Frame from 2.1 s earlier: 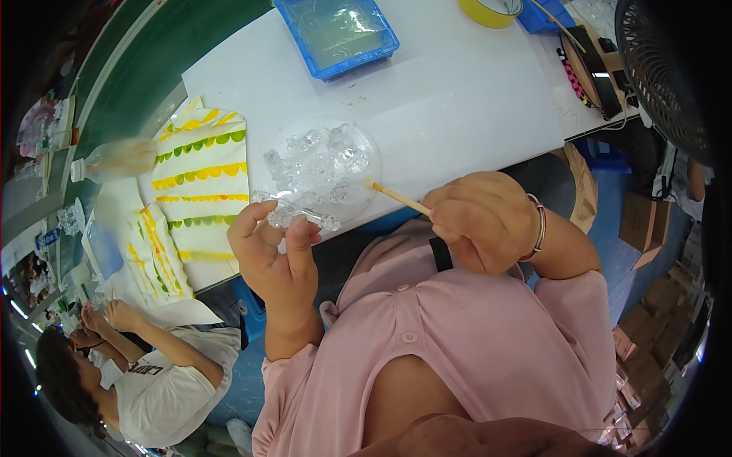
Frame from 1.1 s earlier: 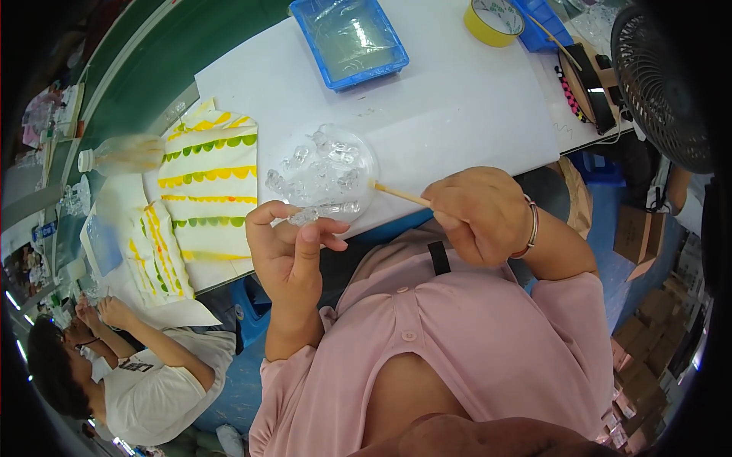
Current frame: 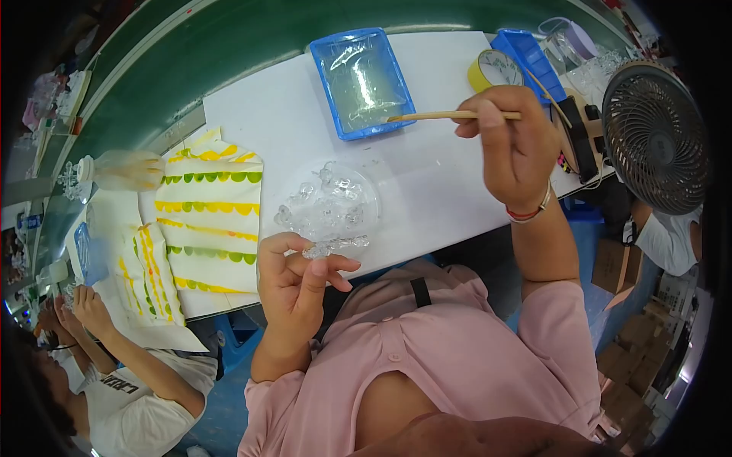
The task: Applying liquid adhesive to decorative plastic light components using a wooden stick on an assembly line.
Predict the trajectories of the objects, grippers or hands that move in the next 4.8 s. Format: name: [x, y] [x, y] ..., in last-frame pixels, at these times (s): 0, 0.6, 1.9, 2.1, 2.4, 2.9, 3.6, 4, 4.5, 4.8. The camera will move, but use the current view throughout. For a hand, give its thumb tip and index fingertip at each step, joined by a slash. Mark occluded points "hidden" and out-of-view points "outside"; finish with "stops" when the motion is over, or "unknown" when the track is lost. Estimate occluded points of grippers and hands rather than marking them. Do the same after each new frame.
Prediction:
wooden brush stick: [453, 115] [425, 204] [422, 216] [424, 216] [424, 242] [429, 241] [435, 239] [432, 259] [433, 236] [439, 214]
clear plastic ornament on round base: [328, 211] [343, 211] [335, 219] [340, 223] [342, 229] [356, 228] [356, 227] [358, 226] [354, 220] [361, 215]
left hand: [320, 258]/[307, 242] [311, 266]/[295, 244] [297, 257]/[286, 246] [307, 260]/[294, 254] [320, 263]/[306, 260] [349, 261]/[337, 261] [317, 249]/[309, 236] [335, 255]/[325, 248] [340, 257]/[331, 250] [315, 252]/[309, 237]
right hand: [482, 104]/[480, 103] [448, 201]/[443, 198] [441, 216]/[439, 214] [443, 218]/[441, 215] [442, 248]/[441, 249] [450, 242]/[448, 241] [457, 246]/[454, 246] [457, 259]/[453, 261] [461, 233]/[458, 236] [461, 218]/[462, 217]

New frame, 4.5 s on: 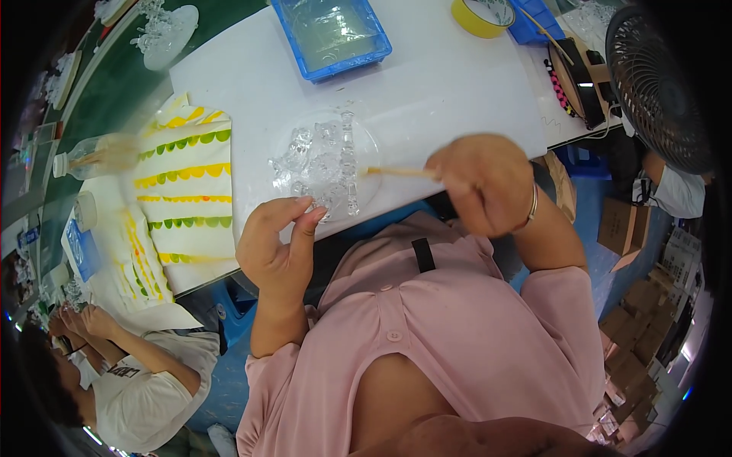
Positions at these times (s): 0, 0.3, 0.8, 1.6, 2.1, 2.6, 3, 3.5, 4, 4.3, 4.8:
wooden brush stick: [416, 174] [421, 147] [496, 86] [407, 30] [478, 82] [443, 169] [440, 160] [450, 149] [453, 145] [456, 157] [461, 155]
clear plastic ornament on round base: [324, 163] [331, 157] [331, 157] [331, 157] [331, 157] [329, 164] [335, 163] [344, 156] [353, 149] stops
clear plastic ornament on round base: [166, 34] [166, 34] [166, 34] [214, 75] [219, 91] stops
left hand: [316, 208]/[303, 201] [287, 204]/[277, 188] outside [187, 106]/[180, 89] [286, 214]/[268, 190] [309, 218]/[298, 205] [319, 210]/[310, 201] unknown
right hand: [450, 170]/[446, 172] [449, 151]/[449, 149] [568, 106]/[548, 86] [414, 23]/[415, 22] [521, 85]/[506, 75] [463, 167]/[462, 163] [462, 153]/[462, 154] [470, 144]/[469, 141] [468, 148]/[469, 146] [470, 159]/[471, 154] [480, 158]/[478, 152]

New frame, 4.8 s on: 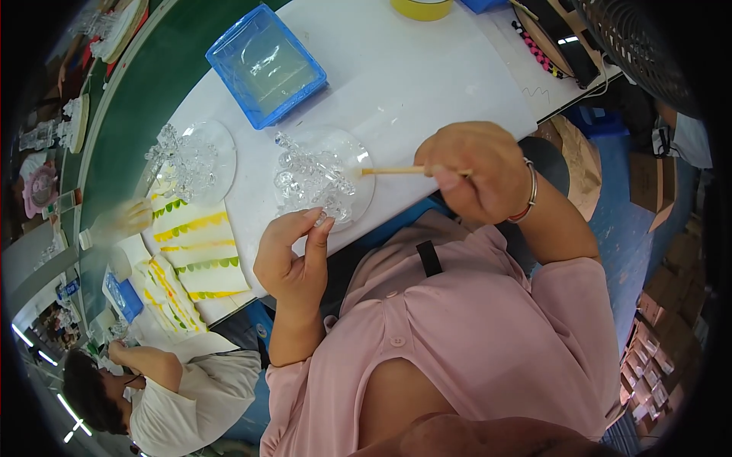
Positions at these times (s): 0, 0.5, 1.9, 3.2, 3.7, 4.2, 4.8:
wooden brush stick: [412, 170] [409, 154] [418, 178] [419, 205] [428, 173] [455, 166] [442, 46]
clear plastic ornament on round base: [321, 179] hidden [334, 173] [334, 170] [341, 184] [320, 191] [127, 45]
right hand: [435, 168]/[429, 163] [429, 150]/[425, 146] [437, 175]/[435, 172] [442, 207]/[440, 208] [450, 168]/[448, 167] [511, 147]/[496, 147] [534, 26]/[499, 22]

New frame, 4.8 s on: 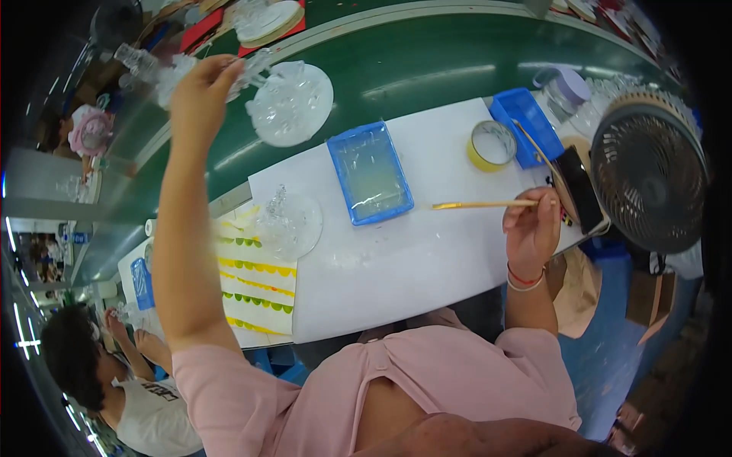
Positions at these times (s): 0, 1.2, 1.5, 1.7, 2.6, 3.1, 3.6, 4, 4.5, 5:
wooden brush stick: [494, 205] [493, 202] [424, 195] [414, 192] [403, 194] [438, 178] [423, 278] [403, 293] [385, 285] [359, 276]
clear plastic ornament on round base: [286, 101] [332, 115] stops
clear plastic ornament on round base: [286, 222] [293, 254] [337, 281] [332, 275] [335, 265] [334, 268] [334, 263] [336, 261] [327, 265] [322, 267]
left hand: [238, 65]/[234, 64] [254, 246]/[253, 235] [308, 267]/[299, 251] [312, 268]/[296, 248] [317, 267]/[307, 259] [319, 265]/[310, 259] [310, 267]/[298, 259] [308, 270]/[299, 261] [314, 265]/[304, 259] [317, 263]/[307, 257]
right hand: [555, 200]/[534, 194] [544, 197]/[534, 194] [446, 180]/[446, 175] [434, 178]/[435, 174] [422, 186]/[410, 181] [468, 165]/[462, 160] [455, 278]/[457, 265] [422, 303]/[420, 301] [414, 299]/[403, 294] [378, 271]/[367, 269]

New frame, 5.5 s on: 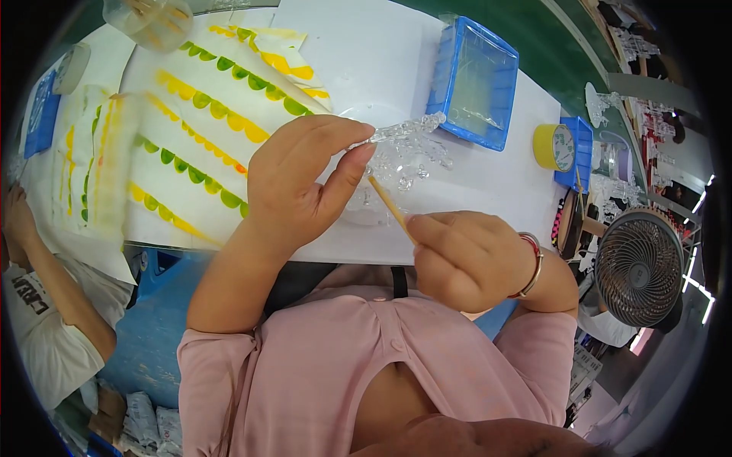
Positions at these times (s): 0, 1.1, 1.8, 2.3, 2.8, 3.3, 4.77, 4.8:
wooden brush stick: [400, 218] [415, 168] [448, 197] [448, 202] [420, 189] [459, 185] [474, 198] [474, 206]
left hand: [365, 145]/[364, 131] [365, 145]/[361, 128] [358, 146]/[355, 130] [355, 147]/[354, 129] [359, 150]/[356, 131] [346, 148]/[348, 130] [339, 144]/[336, 118] [339, 144]/[335, 117]
right hand: [423, 248]/[427, 248] [440, 193]/[437, 185] [470, 211]/[474, 207] [467, 225]/[471, 217] [443, 228]/[448, 218] [481, 203]/[484, 195] [494, 228]/[503, 221] [492, 233]/[501, 227]

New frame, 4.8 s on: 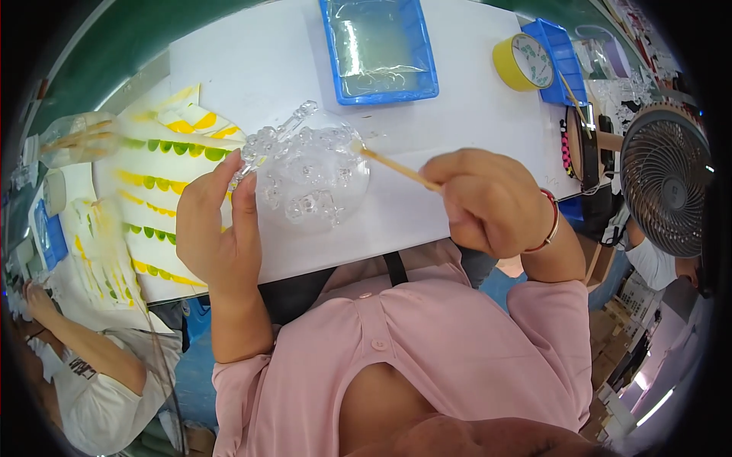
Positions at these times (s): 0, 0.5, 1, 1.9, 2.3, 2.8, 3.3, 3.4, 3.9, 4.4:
wooden brush stick: [416, 177] [417, 206] [513, 141] [474, 203] [425, 215] [428, 208] [427, 216] [430, 209] [406, 248] [401, 256]
clear plastic ornament on round base: [307, 167] [307, 171] [302, 174] [302, 174] [306, 168] [305, 170] [306, 171] [311, 172] [309, 182] [303, 199]
left hand: [252, 174]/[233, 156] [245, 174]/[233, 161] [243, 195]/[229, 188] [248, 193]/[234, 186] [245, 194]/[231, 187] [243, 192]/[230, 186] [251, 188]/[229, 173] [252, 183]/[222, 156] [255, 161]/[251, 128] [249, 195]/[232, 165]
right hand: [457, 198]/[452, 194] [451, 220]/[450, 218] [560, 163]/[566, 148] [509, 219]/[518, 211] [446, 225]/[455, 226] [447, 219]/[460, 221] [440, 225]/[456, 227] [440, 224]/[454, 228] [426, 249]/[437, 255] [416, 255]/[425, 260]

